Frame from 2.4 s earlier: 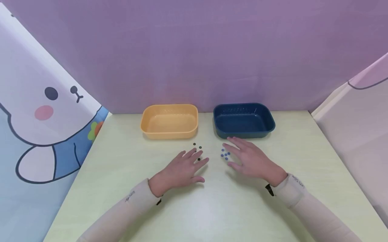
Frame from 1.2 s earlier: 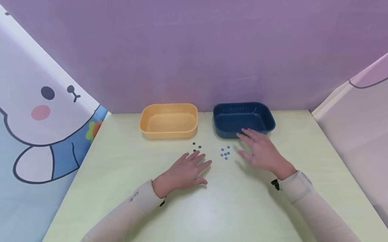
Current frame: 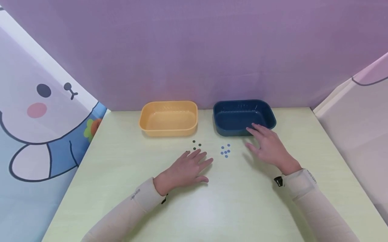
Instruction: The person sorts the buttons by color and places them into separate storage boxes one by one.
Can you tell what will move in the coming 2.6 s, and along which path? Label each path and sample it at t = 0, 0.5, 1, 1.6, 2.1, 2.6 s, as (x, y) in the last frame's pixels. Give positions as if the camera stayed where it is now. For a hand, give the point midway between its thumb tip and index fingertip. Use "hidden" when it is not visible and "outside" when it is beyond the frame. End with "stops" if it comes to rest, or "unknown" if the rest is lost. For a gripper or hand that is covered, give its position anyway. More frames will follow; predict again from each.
right hand: (246, 136) (252, 134) (262, 128) (264, 126) (265, 123) (265, 123)

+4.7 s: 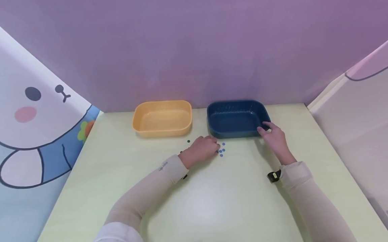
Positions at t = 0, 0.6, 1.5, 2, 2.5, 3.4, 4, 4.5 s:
left hand: (216, 151) (216, 150) (217, 149) (217, 148) (218, 149) (221, 143) (223, 139) (227, 136)

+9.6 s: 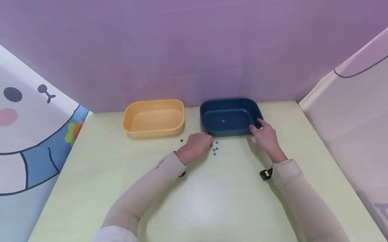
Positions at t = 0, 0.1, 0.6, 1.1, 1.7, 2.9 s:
left hand: (206, 146) (206, 145) (207, 144) (208, 144) (211, 145) (215, 145)

